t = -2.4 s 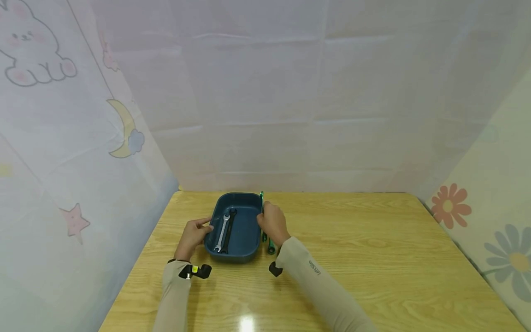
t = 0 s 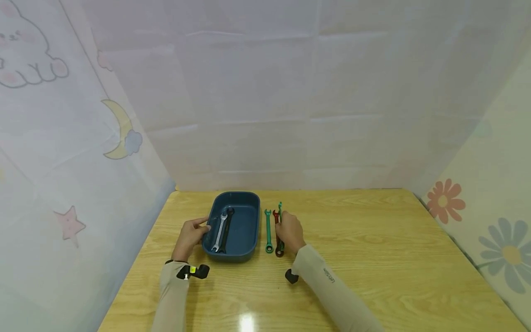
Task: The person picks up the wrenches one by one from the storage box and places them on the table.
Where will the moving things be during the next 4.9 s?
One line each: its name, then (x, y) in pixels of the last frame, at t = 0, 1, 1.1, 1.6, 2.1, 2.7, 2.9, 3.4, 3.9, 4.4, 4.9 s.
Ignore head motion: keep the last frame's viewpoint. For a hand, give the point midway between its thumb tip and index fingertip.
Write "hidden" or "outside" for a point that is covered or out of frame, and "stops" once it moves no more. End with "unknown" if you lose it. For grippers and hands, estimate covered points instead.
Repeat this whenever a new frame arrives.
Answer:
right hand: (285, 225) (291, 233) (291, 233) (293, 233) (293, 234) (294, 232) (292, 226) (289, 220) (284, 215) (279, 212) (274, 209)

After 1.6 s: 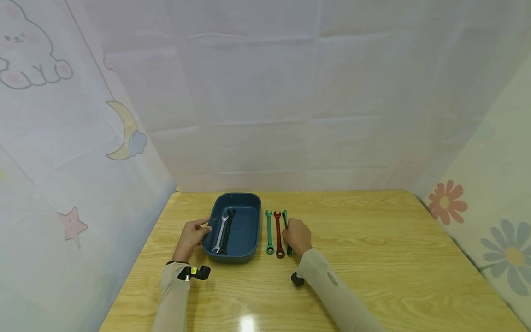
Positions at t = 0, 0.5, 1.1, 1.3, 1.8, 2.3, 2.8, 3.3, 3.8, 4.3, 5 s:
right hand: (294, 235) (294, 235) (295, 233) (293, 227) (290, 221) (285, 216) (280, 213) (275, 210) (270, 210) (262, 210) (251, 212)

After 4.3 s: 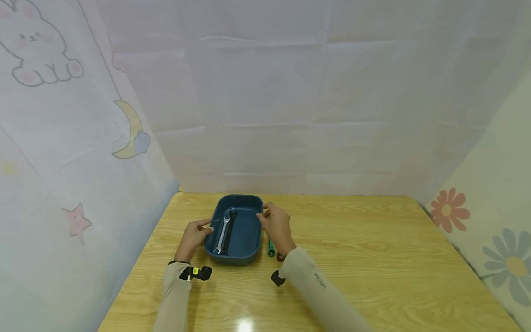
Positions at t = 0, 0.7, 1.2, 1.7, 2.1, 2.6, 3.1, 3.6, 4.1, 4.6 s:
right hand: (264, 212) (253, 214) (246, 217) (241, 221) (236, 224) (235, 228) (234, 229) (235, 232) stops

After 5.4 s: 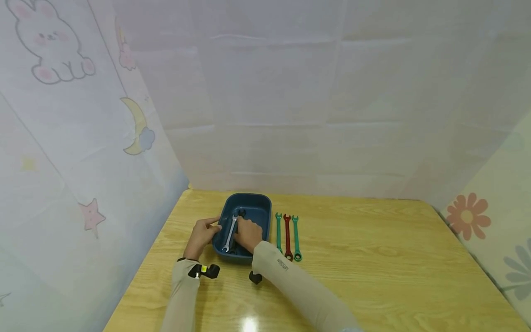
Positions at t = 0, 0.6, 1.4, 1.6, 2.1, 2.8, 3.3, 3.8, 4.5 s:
black wrench: (237, 231) (237, 231) (245, 232) (244, 231) (244, 230) (244, 229) (246, 228) (248, 226) (249, 222)
right hand: (241, 229) (239, 231) (249, 231) (249, 233) (248, 236) (248, 232) (251, 233) (252, 228) (253, 221)

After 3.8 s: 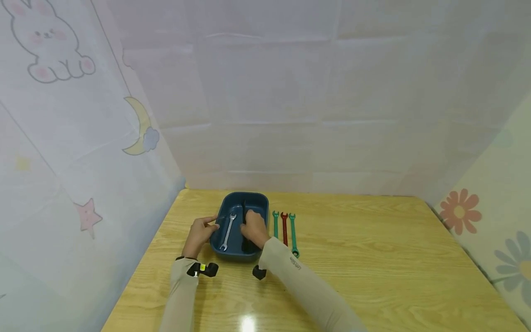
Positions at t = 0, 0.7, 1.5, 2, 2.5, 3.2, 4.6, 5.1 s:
black wrench: (245, 224) (246, 220) (251, 217) (254, 217) (258, 217) (264, 217) (281, 223) (286, 225)
right hand: (249, 226) (250, 219) (254, 217) (259, 216) (262, 217) (268, 216) (286, 224) (291, 226)

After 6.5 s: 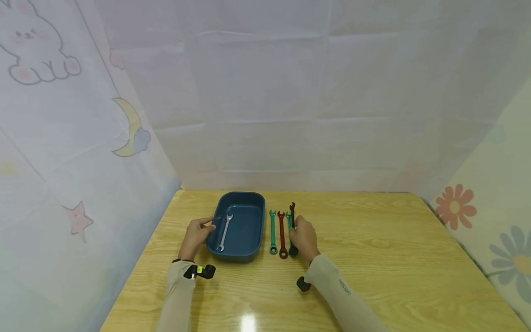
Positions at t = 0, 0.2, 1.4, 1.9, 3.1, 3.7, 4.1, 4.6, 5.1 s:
right hand: (299, 229) (301, 230) (305, 238) (306, 238) (307, 230) (305, 223) (303, 220) (300, 216) (299, 214)

